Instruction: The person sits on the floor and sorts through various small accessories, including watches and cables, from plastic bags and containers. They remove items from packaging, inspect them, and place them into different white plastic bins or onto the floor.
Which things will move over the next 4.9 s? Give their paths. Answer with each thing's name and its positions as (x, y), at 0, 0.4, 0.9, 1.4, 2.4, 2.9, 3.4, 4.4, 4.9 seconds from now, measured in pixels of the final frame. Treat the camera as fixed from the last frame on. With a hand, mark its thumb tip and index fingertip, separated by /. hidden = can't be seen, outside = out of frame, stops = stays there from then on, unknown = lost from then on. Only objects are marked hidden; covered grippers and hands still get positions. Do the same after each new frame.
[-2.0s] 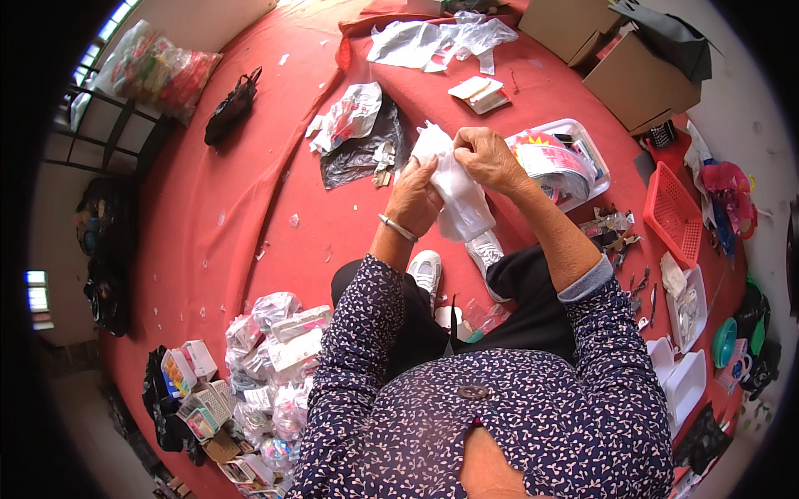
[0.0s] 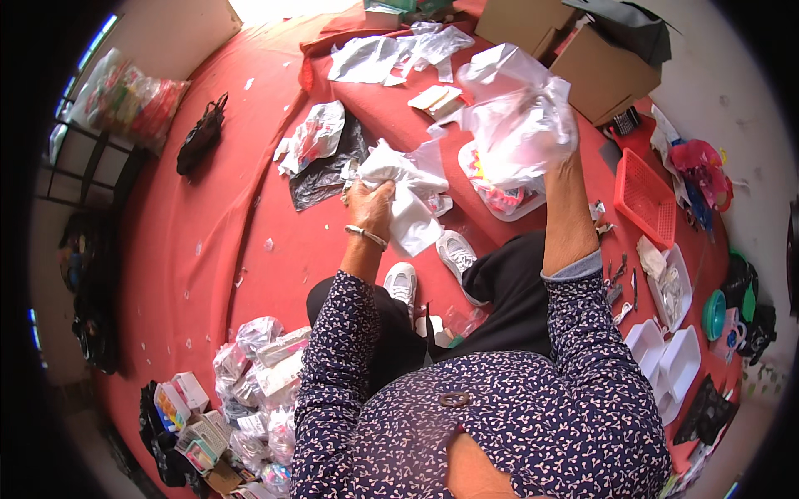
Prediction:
translucent plastic bag: (518, 119) (588, 140) (590, 146) (593, 149) (542, 192) (544, 204) (593, 237) (589, 248) (594, 250)
opaque white plastic bag: (402, 197) (380, 196) (446, 83) (442, 132) (436, 141) stops
left hand: (392, 183)/(388, 168) (373, 179)/(368, 164) (433, 124)/(449, 106) (450, 152)/(449, 152) (499, 180)/(517, 176) (506, 163)/(510, 154) (588, 177)/(583, 181) (601, 209)/(592, 215) (612, 206)/(602, 202)
right hand: (543, 92)/(529, 84) (603, 124)/(593, 111) (603, 137)/(592, 125) (602, 141)/(590, 129) (576, 158)/(553, 147) (617, 182)/(581, 169) (633, 230)/(631, 224) (630, 245)/(635, 221) (617, 248)/(614, 251)

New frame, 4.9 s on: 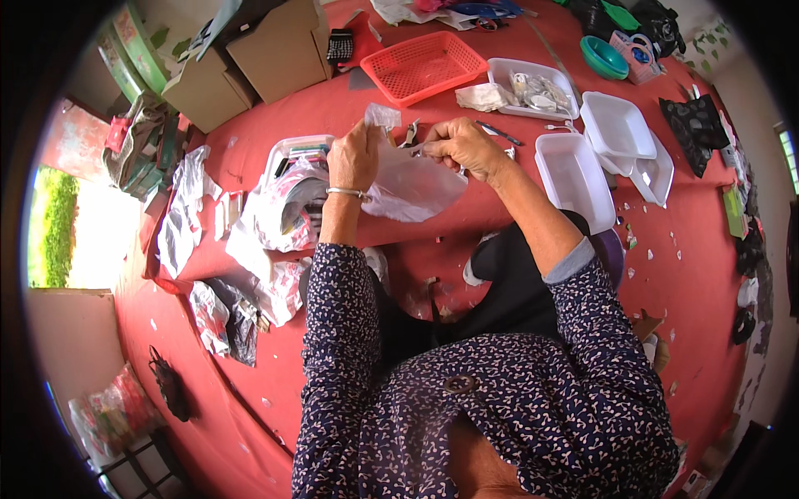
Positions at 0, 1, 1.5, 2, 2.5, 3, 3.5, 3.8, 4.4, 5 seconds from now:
translucent plastic bag: (409, 178) (408, 166) (446, 180) (447, 162) (486, 194) (485, 171) (467, 118) (474, 142) (473, 200) (463, 198)
left hand: (377, 127)/(370, 133) (371, 108)/(372, 123) (417, 109)/(422, 137) (370, 104)/(369, 104) (466, 161)/(470, 167) (456, 154)/(457, 162) (389, 140)/(387, 142) (457, 156)/(427, 109) (435, 177)/(428, 177) (414, 204)/(413, 201)
right hand: (425, 150)/(427, 155) (437, 198)/(436, 195) (458, 160)/(444, 144) (457, 152)/(456, 160) (458, 148)/(465, 155) (480, 126)/(482, 134) (548, 101)/(555, 105) (503, 123)/(506, 122) (512, 156)/(509, 153) (518, 178)/(517, 182)

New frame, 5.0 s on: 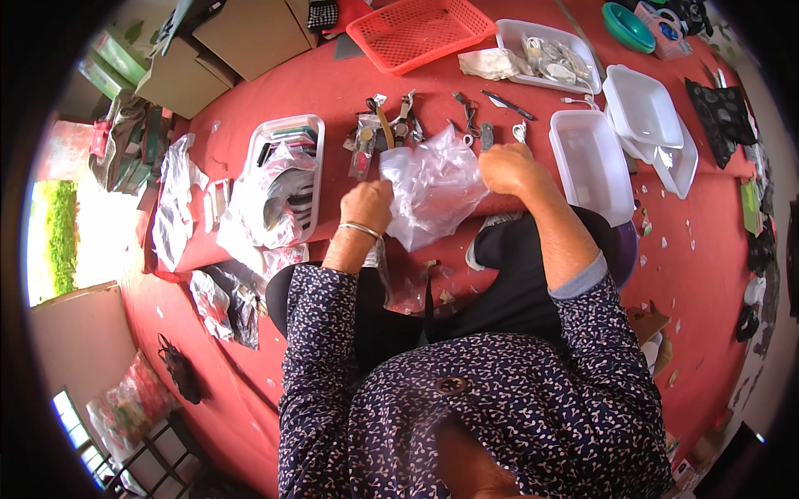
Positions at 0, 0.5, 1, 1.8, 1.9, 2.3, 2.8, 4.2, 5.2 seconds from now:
translucent plastic bag: (432, 187) (401, 171) (426, 197) (412, 157) (417, 153) (415, 144) (369, 169) (384, 198) (410, 236)
watch with tan strap: (386, 128) (386, 128) (386, 128) (386, 128) (386, 128) (386, 128) (386, 128) (386, 128) (400, 153)
left hand: (381, 195)/(381, 192) (354, 167)/(352, 153) (399, 200)/(384, 201) (346, 164)/(349, 162) (351, 161)/(348, 170) (348, 166)/(353, 160) (304, 166)/(313, 150) (327, 198)/(330, 186) (384, 240)/(378, 218)
right hand: (492, 164)/(492, 167) (436, 144)/(447, 139) (464, 152)/(465, 155) (459, 108)/(454, 121) (470, 99)/(464, 109) (479, 104)/(471, 106) (420, 161)/(408, 156) (446, 177)/(448, 175) (399, 149)/(409, 147)

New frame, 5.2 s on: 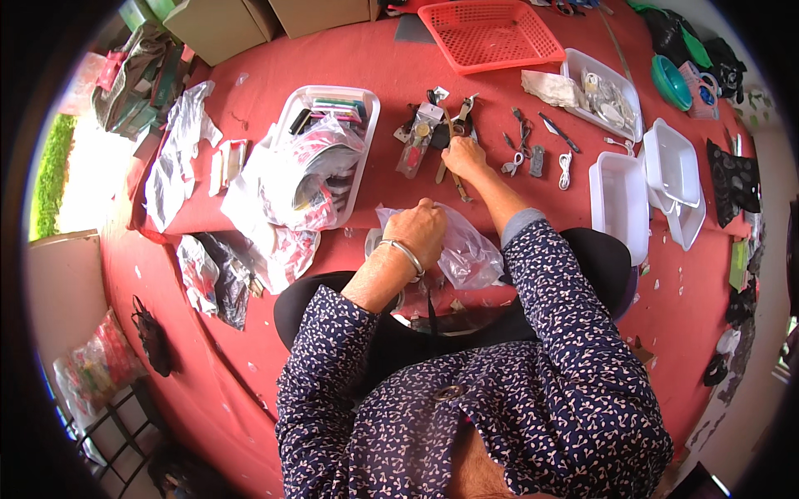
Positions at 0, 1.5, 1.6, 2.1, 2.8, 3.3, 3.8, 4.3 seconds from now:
translucent plastic bag: (462, 247) (480, 205) (481, 192) (462, 223) (514, 199) (505, 242) (482, 201) (477, 204)
pink watch in clear packet: (418, 140) (418, 140) (418, 140) (420, 144) (525, 176) (501, 193) (526, 151) (514, 141)
left hand: (434, 246)/(431, 221) (427, 217)/(432, 175) (423, 216)/(431, 184) (451, 222)/(449, 194) (491, 179)/(482, 179) (491, 179)/(485, 188) (465, 191)/(468, 175) (475, 180)/(469, 180)
right hand: (448, 150)/(457, 149) (436, 208)/(439, 206) (440, 203)/(442, 201) (430, 120)/(434, 113) (516, 100)/(512, 102) (485, 141)/(477, 148) (503, 118)/(502, 126) (500, 141)/(491, 121)

